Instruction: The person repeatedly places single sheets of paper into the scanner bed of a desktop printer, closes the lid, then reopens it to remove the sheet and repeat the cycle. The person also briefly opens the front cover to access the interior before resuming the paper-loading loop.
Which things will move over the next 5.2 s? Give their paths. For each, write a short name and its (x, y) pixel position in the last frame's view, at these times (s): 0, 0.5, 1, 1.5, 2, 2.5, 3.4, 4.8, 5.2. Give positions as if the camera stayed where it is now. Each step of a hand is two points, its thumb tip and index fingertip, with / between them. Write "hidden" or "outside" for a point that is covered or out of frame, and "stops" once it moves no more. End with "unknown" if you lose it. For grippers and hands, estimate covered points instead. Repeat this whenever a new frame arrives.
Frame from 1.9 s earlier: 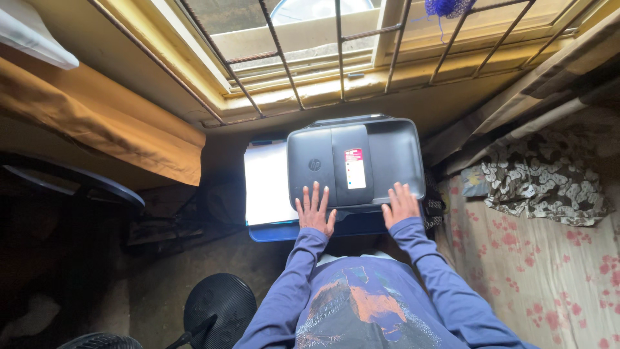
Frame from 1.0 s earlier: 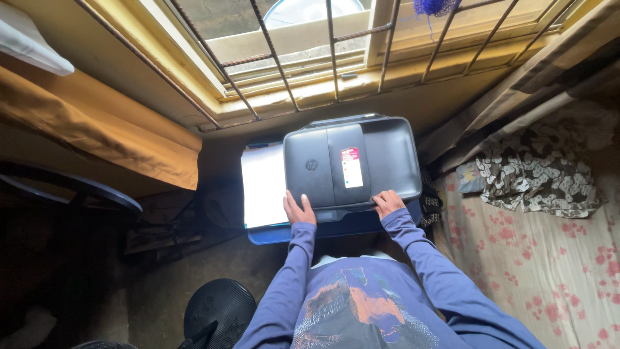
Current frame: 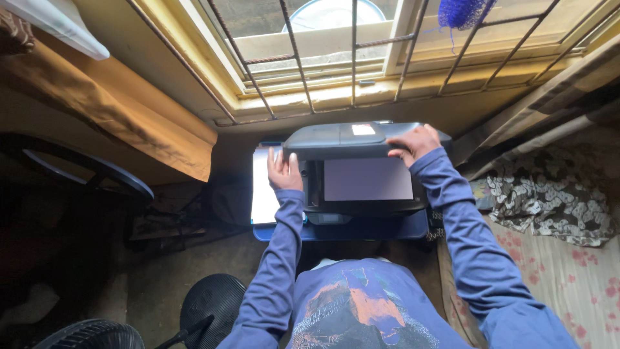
dark gray scanner lid: (364, 140) (368, 115) (368, 103) (370, 105) (370, 105) (361, 111) stops
white paper sheet: (264, 189) (264, 189) (264, 189) (264, 189) (264, 189) (264, 189) (254, 176) (225, 194) (324, 198)
left hand: (292, 158)/(271, 151) (286, 116)/(280, 114) (279, 111)/(284, 104) (283, 114)/(291, 112) (285, 119)/(291, 121) (287, 205)/(283, 209) (255, 223)/(246, 220) (231, 217)/(241, 215) (276, 202)/(285, 206)
right hand: (389, 155)/(391, 143) (431, 95)/(459, 84) (442, 90)/(449, 83) (459, 98)/(438, 100) (453, 110)/(440, 114) (333, 192)/(330, 190) (272, 221)/(268, 206) (266, 212)/(274, 211) (371, 192)/(379, 195)

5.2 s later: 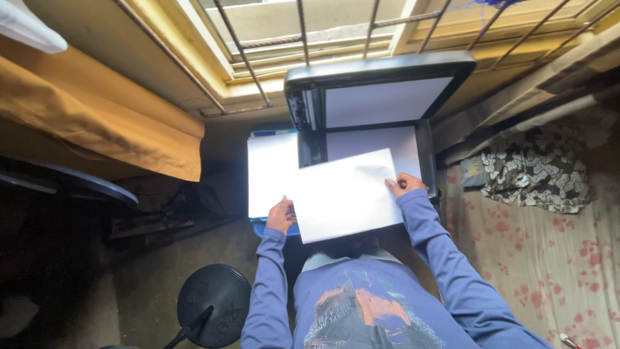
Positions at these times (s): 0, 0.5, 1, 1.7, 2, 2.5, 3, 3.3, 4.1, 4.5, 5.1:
white paper sheet: (347, 195) (377, 163) (373, 160) (374, 159) (374, 160) (375, 158) (376, 157) (375, 157) (372, 162) stops
left hand: (285, 197)/(294, 201) (335, 167)/(328, 169) (329, 164)/(325, 155) (335, 167)/(328, 156) (340, 172)/(333, 159) (347, 178)/(335, 156) (345, 178)/(334, 157) (346, 180)/(332, 157) (262, 219)/(255, 217) (252, 221)/(243, 218) (248, 212)/(240, 214)
right hand: (387, 181)/(395, 183) (414, 158)/(425, 139) (406, 160)/(420, 137) (409, 160)/(418, 140) (409, 161)/(417, 142) (407, 165)/(418, 143) (407, 164)/(419, 142) (407, 164)/(418, 141) (277, 210)/(273, 199) (283, 220)/(273, 200) (285, 217)/(282, 207)

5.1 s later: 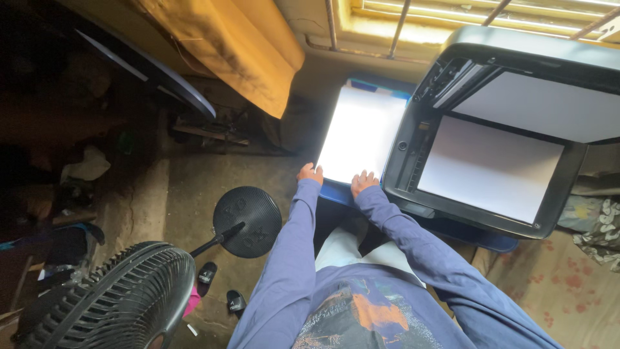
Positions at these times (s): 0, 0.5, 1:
left hand: (322, 164)/(312, 161) (319, 161)/(319, 161) (297, 158)/(302, 161)

